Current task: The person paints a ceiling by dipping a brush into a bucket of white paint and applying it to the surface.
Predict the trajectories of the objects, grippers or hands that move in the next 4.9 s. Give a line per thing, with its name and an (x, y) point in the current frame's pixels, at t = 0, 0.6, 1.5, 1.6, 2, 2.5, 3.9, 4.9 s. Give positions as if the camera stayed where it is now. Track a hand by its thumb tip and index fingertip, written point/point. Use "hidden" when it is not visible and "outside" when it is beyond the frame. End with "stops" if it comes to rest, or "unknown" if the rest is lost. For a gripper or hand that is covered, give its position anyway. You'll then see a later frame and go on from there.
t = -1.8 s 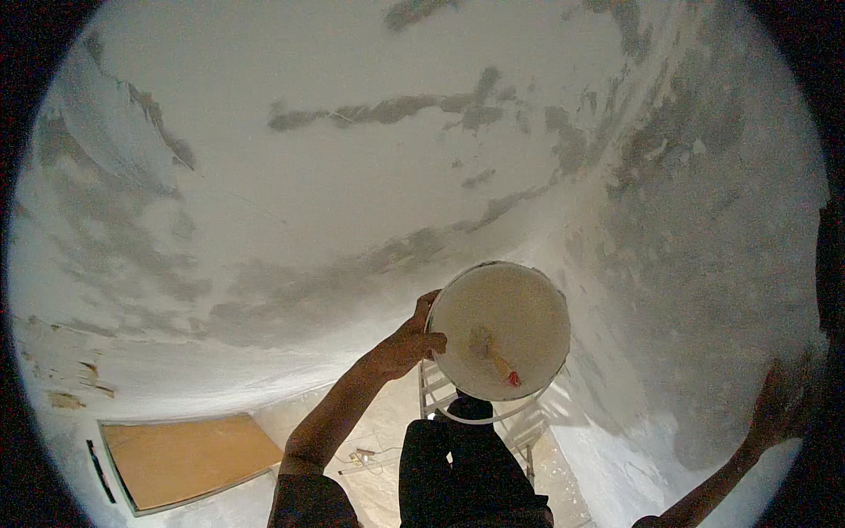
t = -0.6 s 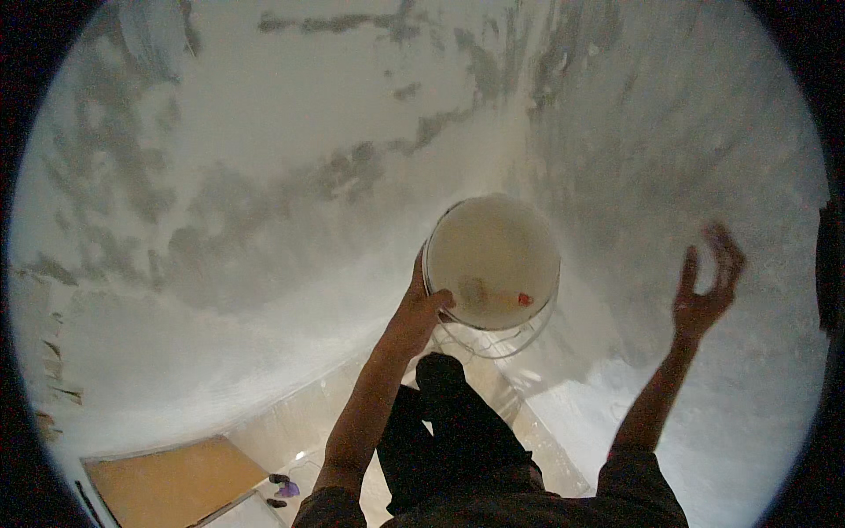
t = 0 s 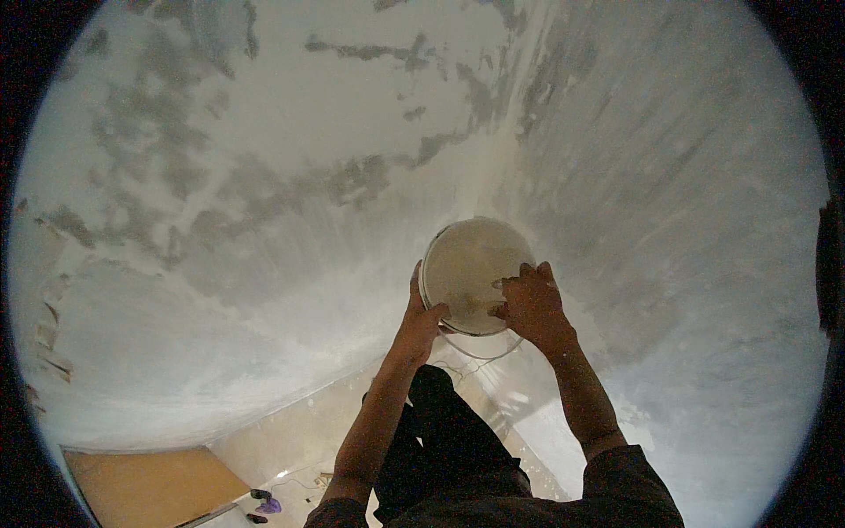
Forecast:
white paint bucket: (478, 276) (463, 273) (433, 283) (431, 282) (426, 283) (422, 281) (370, 333) (386, 310)
wooden paintbrush with red tip: (481, 308) (462, 303) (457, 281) (455, 277) (464, 274) (462, 253) (392, 298) (410, 276)
left hand: (450, 313)/(425, 265) (435, 315)/(407, 262) (407, 324)/(380, 275) (406, 327)/(377, 276) (400, 331)/(374, 283) (398, 330)/(368, 282) (359, 394)/(323, 349) (381, 374)/(336, 336)
right hand: (493, 312)/(502, 286) (475, 297)/(487, 290) (460, 269)/(473, 269) (461, 267)/(472, 266) (499, 251)/(489, 251) (506, 234)/(488, 242) (432, 258)/(416, 267) (446, 237)/(431, 249)

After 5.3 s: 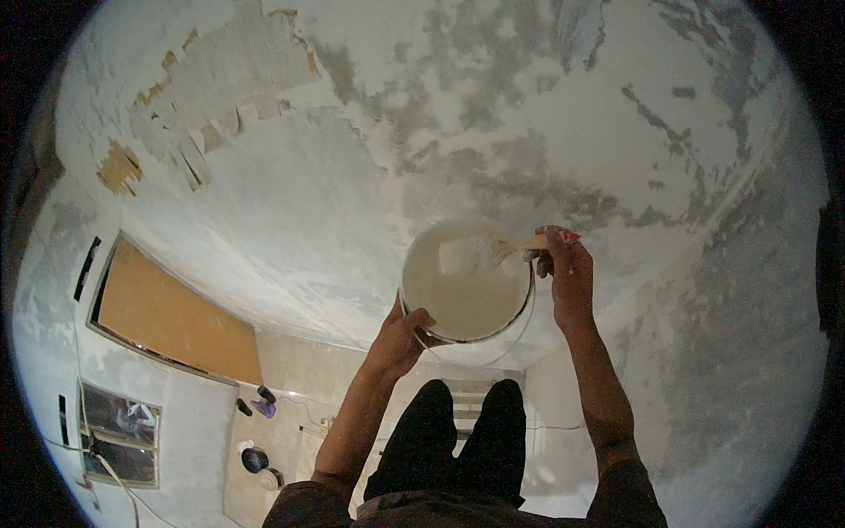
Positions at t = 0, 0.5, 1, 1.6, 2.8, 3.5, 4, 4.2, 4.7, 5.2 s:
white paint bucket: (466, 280) (466, 262) (468, 256) (467, 266) (461, 274) (456, 273) (471, 268) (478, 265) (486, 262) (487, 264)
wooden paintbrush with red tip: (508, 247) (514, 206) (501, 68) (470, 107) (558, 51) (547, 77) (521, 116) (527, 114) (518, 130) (512, 131)
left hand: (430, 321)/(421, 281) (430, 306)/(425, 265) (432, 293)/(430, 255) (434, 303)/(429, 263) (426, 305)/(422, 271) (420, 306)/(417, 270) (439, 302)/(432, 266) (445, 301)/(439, 265) (455, 294)/(452, 261) (455, 296)/(452, 267)
right hand: (553, 231)/(536, 236) (564, 202)/(545, 204) (540, 88)/(538, 80) (480, 138)/(489, 118) (569, 86)/(576, 68) (557, 99)/(559, 84) (533, 159)/(538, 132) (538, 153)/(543, 128) (538, 154)/(544, 133) (539, 177)/(538, 151)

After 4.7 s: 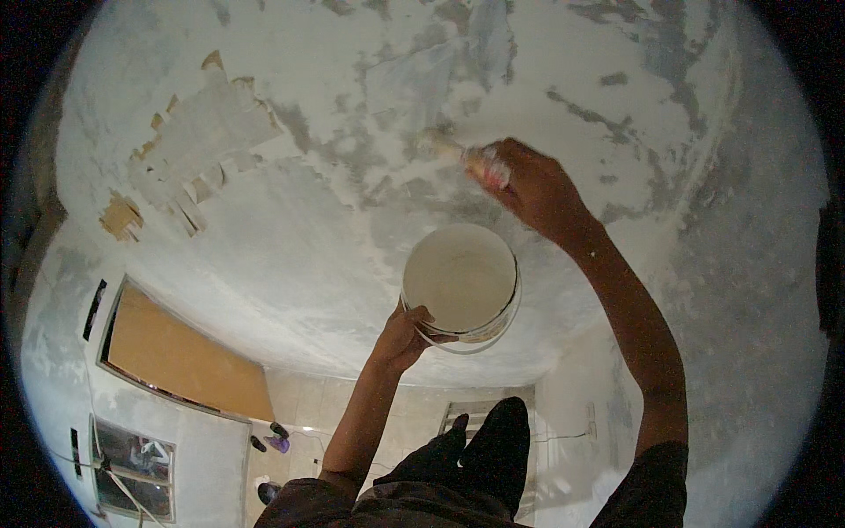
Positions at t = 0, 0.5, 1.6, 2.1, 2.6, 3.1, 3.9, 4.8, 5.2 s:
white paint bucket: (459, 281) (460, 284) (453, 289) (454, 294) (445, 299) (440, 298) (443, 315) (430, 314) (429, 316)
wooden paintbrush with red tip: (461, 156) (458, 157) (475, 175) (471, 149) (464, 148) (429, 209) (422, 225) (471, 233) (508, 226)
left hand: (431, 315)/(429, 284) (431, 316)/(429, 289) (413, 315)/(417, 291) (415, 322)/(417, 292) (410, 331)/(409, 298) (404, 330)/(406, 296) (411, 344)/(410, 312) (406, 349)/(397, 318) (407, 349)/(398, 322)
right hand: (482, 175)/(486, 153) (491, 195)/(484, 172) (498, 208)/(501, 186) (489, 186)/(491, 161) (472, 173)/(486, 154) (443, 234)/(448, 216) (439, 243)/(448, 225) (465, 248)/(470, 239) (502, 247)/(509, 241)

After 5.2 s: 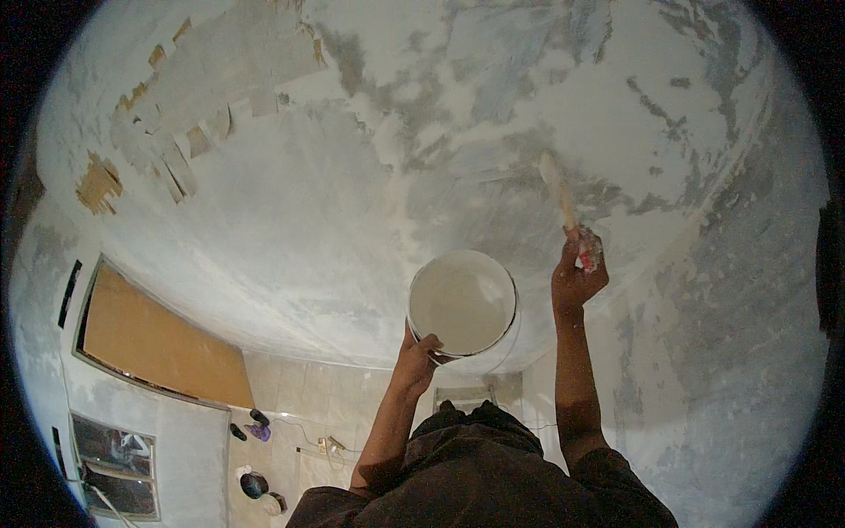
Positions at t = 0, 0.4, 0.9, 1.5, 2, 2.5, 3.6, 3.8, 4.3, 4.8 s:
white paint bucket: (462, 304) (460, 305) (447, 317) (467, 312) (485, 309) (491, 308) (450, 313) (443, 318) (418, 312) (409, 291)
wooden paintbrush with red tip: (566, 211) (534, 209) (528, 214) (573, 223) (511, 230) (577, 247) (458, 305) (458, 296) (447, 273) (451, 250)
left hand: (439, 340)/(425, 309) (437, 341)/(424, 310) (427, 355)/(413, 321) (442, 346)/(432, 316) (463, 341)/(453, 312) (467, 338)/(457, 310) (432, 348)/(415, 313) (411, 345)/(401, 312) (367, 327)/(368, 309) (355, 305)/(360, 286)
right hand: (559, 233)/(565, 227) (536, 235)/(541, 227) (537, 238)/(540, 230) (574, 246)/(579, 240) (525, 258)/(529, 246) (575, 266)/(579, 258) (459, 301)/(466, 303) (461, 285)/(466, 284) (461, 255)/(462, 258) (477, 228)/(472, 233)

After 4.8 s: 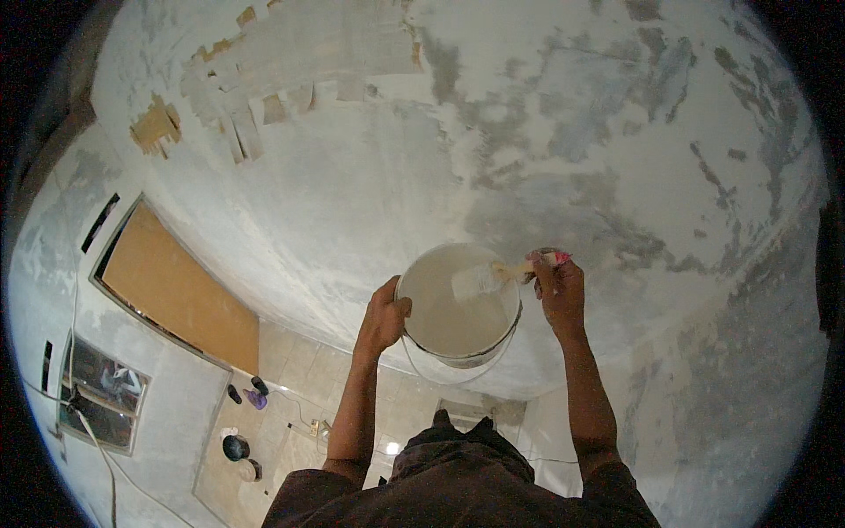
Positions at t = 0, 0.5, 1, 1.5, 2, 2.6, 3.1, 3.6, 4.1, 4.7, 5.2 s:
white paint bucket: (458, 302) (457, 294) (452, 276) (438, 278) (430, 290) (431, 295) (427, 295) (425, 299) (422, 304) (426, 305) (438, 306)
wooden paintbrush with red tip: (508, 273) (515, 249) (494, 81) (463, 108) (473, 145) (484, 142) (463, 154) (485, 135) (498, 167) (505, 159) (499, 197)
left hand: (405, 305)/(412, 288) (401, 291)/(410, 277) (393, 271)/(403, 264) (386, 277)/(395, 270) (378, 290)/(387, 280) (383, 297)/(391, 284) (379, 299)/(388, 285) (377, 304)/(385, 290) (375, 308)/(382, 295) (378, 309)/(386, 292) (391, 307)/(400, 289)
right hand: (537, 257)/(530, 261) (550, 237)/(536, 242) (525, 81)/(517, 75) (487, 107)/(487, 102) (479, 152)/(482, 141) (488, 163)/(494, 149) (480, 174)/(484, 161) (492, 157)/(497, 140) (500, 188)/(505, 176) (516, 179)/(525, 163) (506, 215)/(512, 204)

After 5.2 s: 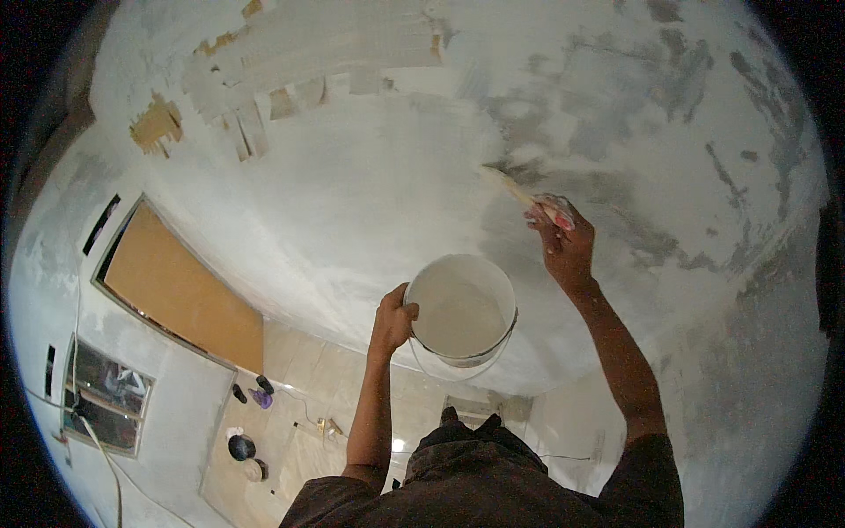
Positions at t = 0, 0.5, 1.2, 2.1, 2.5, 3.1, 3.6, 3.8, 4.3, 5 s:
white paint bucket: (461, 308) (469, 310) (466, 319) (452, 338) (451, 339) (450, 342) (454, 341) (457, 339) (460, 342) (475, 347)
wooden paintbrush with red tip: (526, 198) (536, 213) (565, 186) (585, 187) (527, 286) (557, 254) (539, 302) (560, 268) (546, 283) (570, 277)
left hand: (414, 310)/(421, 291) (423, 311)/(430, 291) (424, 321)/(428, 300) (410, 345)/(413, 323) (410, 347)/(412, 324) (410, 348)/(413, 327) (415, 348)/(419, 325) (416, 346)/(419, 323) (420, 347)/(425, 323) (425, 345)/(436, 317)
right hand: (532, 217)/(539, 205) (544, 237)/(555, 221) (569, 217)/(577, 197) (584, 214)/(597, 194) (530, 317)/(529, 303) (559, 270)/(562, 257) (541, 327)/(540, 311) (560, 288)/(561, 275) (547, 308)/(545, 296) (564, 312)/(571, 294)

